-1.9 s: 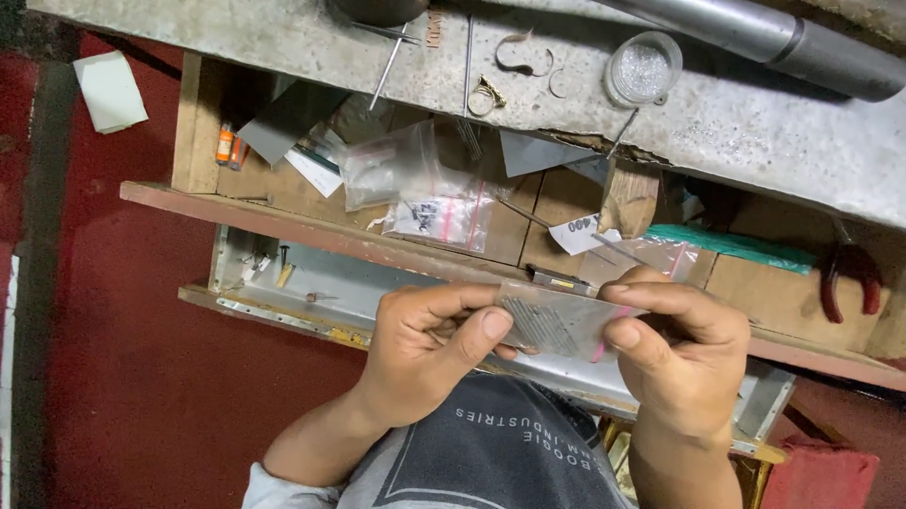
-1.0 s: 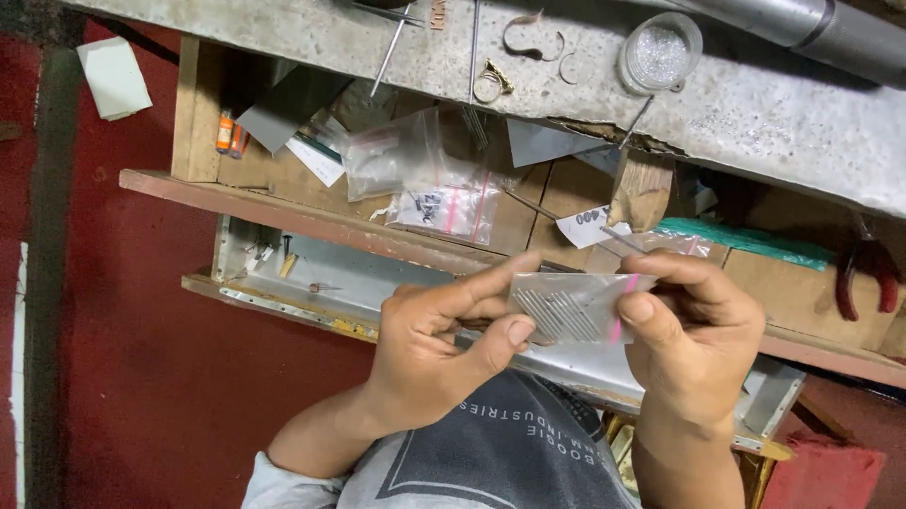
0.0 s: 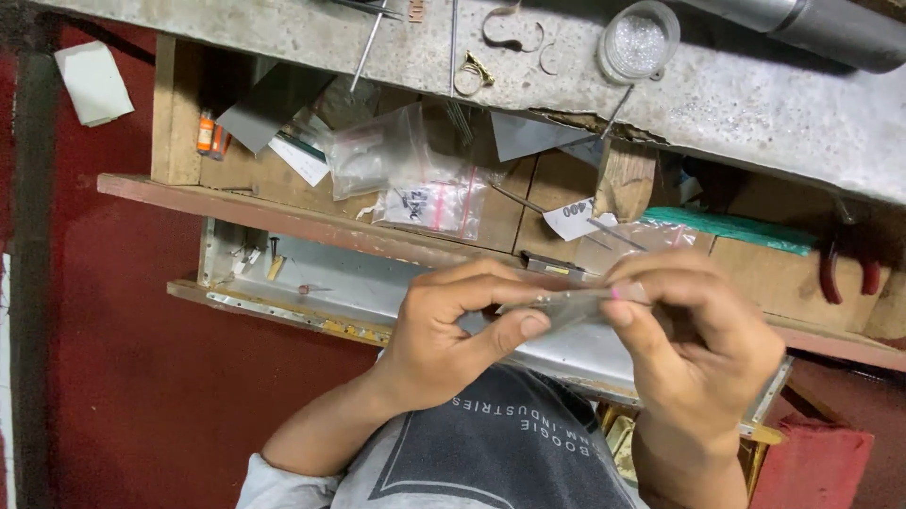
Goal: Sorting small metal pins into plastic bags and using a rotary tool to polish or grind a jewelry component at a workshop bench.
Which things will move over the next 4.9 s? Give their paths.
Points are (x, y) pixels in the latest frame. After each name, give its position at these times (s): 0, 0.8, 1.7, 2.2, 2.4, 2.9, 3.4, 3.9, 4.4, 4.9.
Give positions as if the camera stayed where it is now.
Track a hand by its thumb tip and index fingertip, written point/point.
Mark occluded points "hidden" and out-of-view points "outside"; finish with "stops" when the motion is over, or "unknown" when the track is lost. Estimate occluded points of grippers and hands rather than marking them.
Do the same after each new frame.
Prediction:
clear bag of pins with pink zip strip: (573, 305) (580, 312) (570, 300) (567, 287) (569, 287) (579, 283) (573, 282) (565, 276) stops
left hand: (541, 319)/(552, 292) (533, 316)/(547, 300) (548, 347)/(549, 297) (547, 332)/(534, 294) (546, 330)/(533, 295) (533, 323)/(540, 270) (531, 327)/(535, 269) (541, 333)/(535, 261) (530, 320)/(534, 248) (524, 324)/(531, 258)
right hand: (606, 299)/(624, 294) (623, 298)/(633, 285) (623, 293)/(642, 265) (607, 319)/(633, 266) (602, 324)/(637, 269) (625, 288)/(655, 249) (628, 287)/(656, 247) (607, 308)/(642, 244) (598, 291)/(641, 218) (606, 294)/(651, 223)

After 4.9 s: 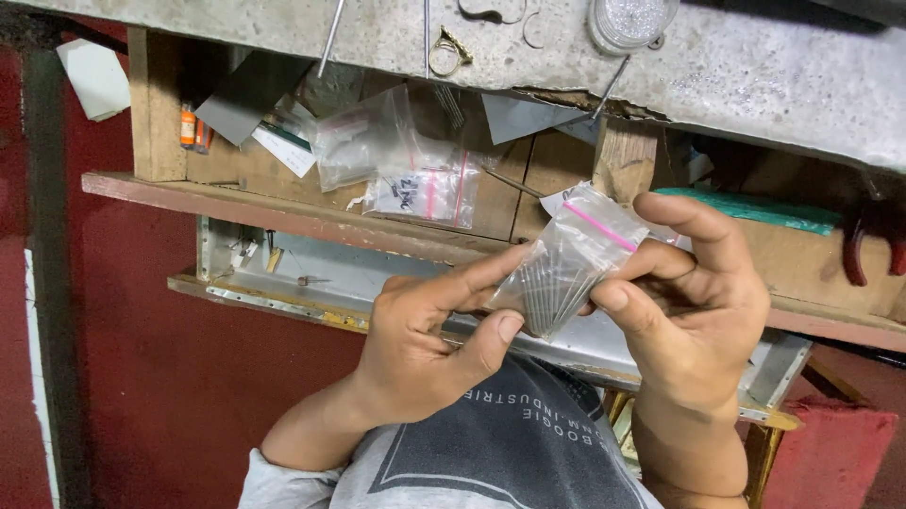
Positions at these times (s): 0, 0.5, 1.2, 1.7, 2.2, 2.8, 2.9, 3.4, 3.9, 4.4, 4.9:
clear bag of pins with pink zip strip: (565, 264) (575, 275) (577, 271) (576, 272) (577, 286) (558, 270) (559, 270) (556, 270) (558, 271) (541, 262) (355, 136)
left hand: (515, 320)/(522, 248) (511, 319)/(534, 274) (508, 316)/(533, 276) (509, 314)/(531, 275) (510, 317)/(540, 288) (529, 336)/(533, 275) (533, 335)/(534, 278) (526, 323)/(534, 277) (520, 325)/(535, 273) (510, 288)/(512, 270) (327, 161)/(294, 121)
right hand: (605, 285)/(656, 206) (602, 303)/(668, 226) (601, 300)/(670, 224) (600, 298)/(666, 223) (600, 295)/(662, 221) (598, 306)/(651, 228) (600, 303)/(649, 228) (595, 300)/(645, 223) (597, 289)/(647, 213) (574, 296)/(632, 223) (635, 290)/(663, 262)

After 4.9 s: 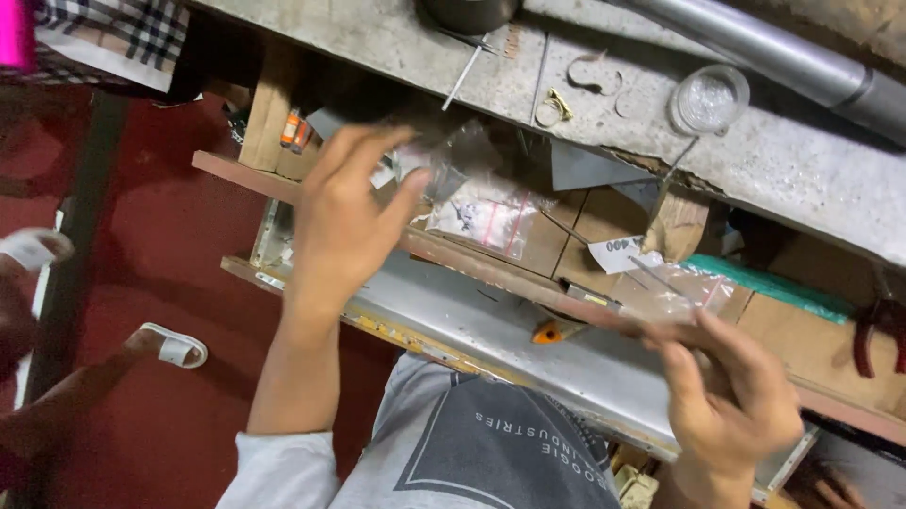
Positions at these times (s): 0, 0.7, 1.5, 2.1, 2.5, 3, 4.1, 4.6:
wooden drawer with reddish front: (535, 262) (541, 227) hidden hidden hidden hidden hidden hidden
cloudy bag of pins with thin red line: hidden hidden (409, 149) (389, 145) (465, 237) (517, 286) (575, 295) (580, 311)
left hand: (423, 179)/(402, 142) (384, 190)/(371, 193) (351, 176)/(331, 147) (405, 174)/(395, 164) (476, 262)/(470, 218) (518, 324)/(522, 263) (569, 333)/(567, 324) (560, 319)/(569, 331)
right hand: (673, 337)/(703, 315) (740, 327)/(748, 332) (697, 272)/(704, 273) (549, 274)/(549, 272) (497, 286)/(507, 265) (545, 315)/(554, 309) (591, 332)/(592, 332) (613, 331)/(599, 343)

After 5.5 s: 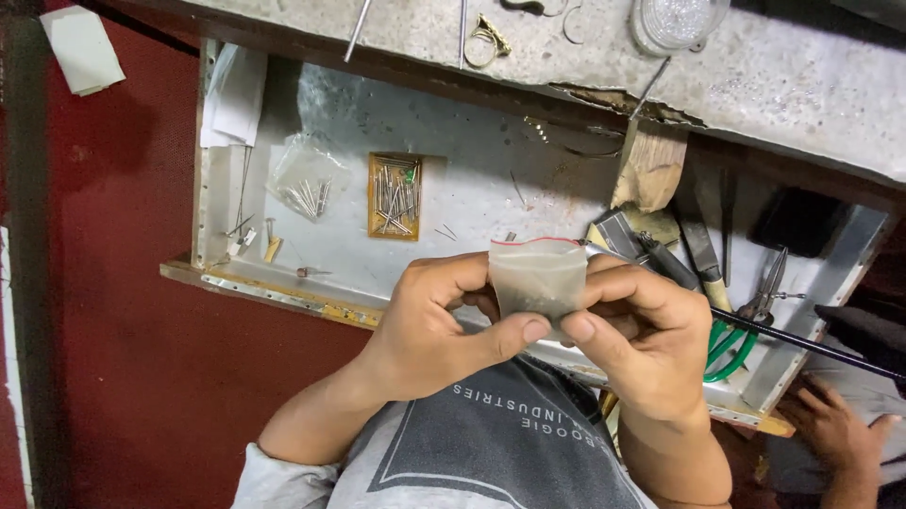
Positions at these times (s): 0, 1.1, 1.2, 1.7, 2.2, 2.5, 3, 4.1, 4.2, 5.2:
cloudy bag of pins with thin red line: (538, 286) (542, 294) (546, 296) (548, 292) (547, 289) (541, 288) (560, 292) (553, 325) (559, 324) (565, 296)
left hand: (542, 328)/(532, 311) (538, 315)/(543, 308) (541, 321)/(544, 308) (531, 312)/(533, 315) (512, 291)/(476, 337) (508, 297)/(474, 344) (540, 328)/(545, 306) (533, 321)/(548, 291) (534, 321)/(547, 290) (535, 306)/(550, 282)
right hand: (568, 317)/(572, 308) (574, 317)/(562, 314) (576, 316)/(564, 316) (585, 311)/(575, 312) (591, 299)/(572, 298) (587, 295)/(571, 297) (596, 307)/(584, 308) (639, 325)/(596, 316) (637, 324)/(598, 311) (545, 311)/(573, 296)

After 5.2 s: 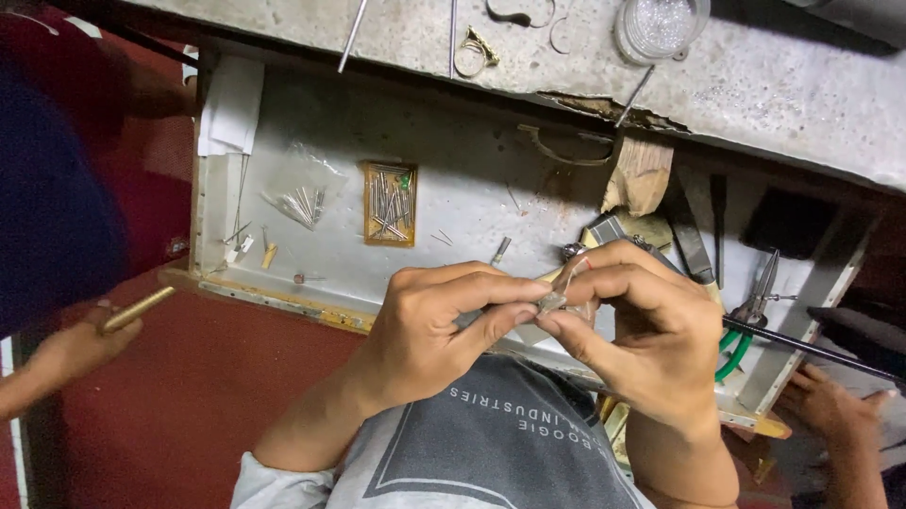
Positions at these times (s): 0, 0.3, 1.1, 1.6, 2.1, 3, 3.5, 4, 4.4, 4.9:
cloudy bag of pins with thin red line: (556, 300) (560, 294) (561, 330) (549, 313) (344, 165) (342, 157) stops
gold ring with name lettering: (474, 52) (474, 52) (474, 52) (474, 52) (474, 52) (483, 70) (577, 300) (558, 303) (531, 301) (469, 272)
thin metal bur pin: hidden hidden hidden hidden (659, 309) (734, 270) (650, 336) (643, 326) (638, 326) hidden
left hand: (528, 310)/(541, 286) (528, 296)/(544, 279) (524, 317)/(548, 311) (525, 311)/(542, 295) (349, 181)/(345, 172) (497, 90)/(476, 80) (568, 319)/(587, 267) (565, 322)/(549, 283) (541, 316)/(540, 296) (483, 286)/(472, 260)
right hand: (538, 315)/(565, 299) (537, 308)/(568, 293) (593, 346)/(564, 336) (564, 320)/(572, 318) (690, 296)/(725, 286) (720, 280)/(763, 248) (677, 349)/(706, 337) (673, 342)/(696, 326) (670, 348)/(685, 339) (610, 493)/(512, 450)

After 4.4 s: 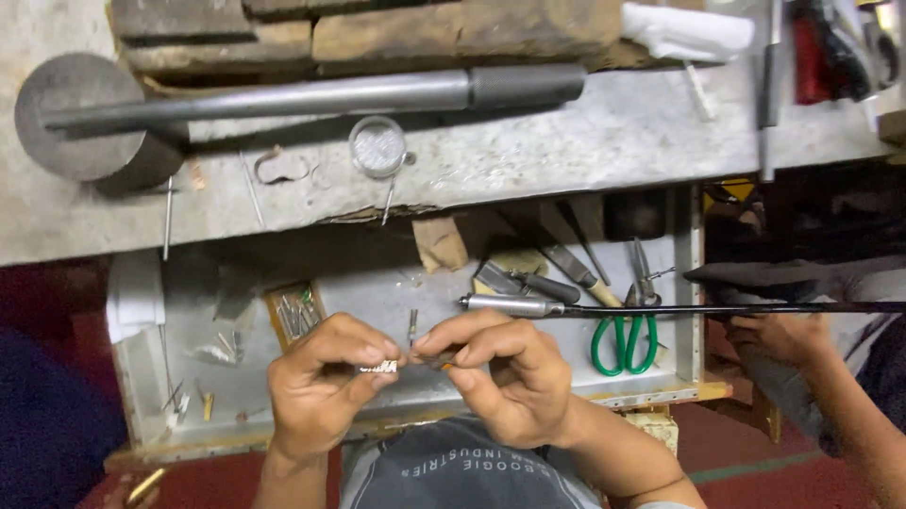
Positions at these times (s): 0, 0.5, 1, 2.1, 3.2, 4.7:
gold ring with name lettering: (378, 366) (338, 358) (368, 371) (388, 392) (390, 387) (211, 215)
thin metal bur pin: (429, 362) hidden hidden (415, 383) (419, 378) (474, 342)
left hand: (392, 375)/(377, 361) (354, 366)/(332, 348) (372, 378)/(365, 354) (386, 399)/(384, 375) (389, 392)/(388, 365) (214, 221)/(197, 206)
right hand: (460, 370)/(467, 358) (411, 508)/(358, 502) (439, 397)/(444, 376) (431, 379)/(436, 358) (433, 377)/(438, 355) (489, 351)/(501, 331)

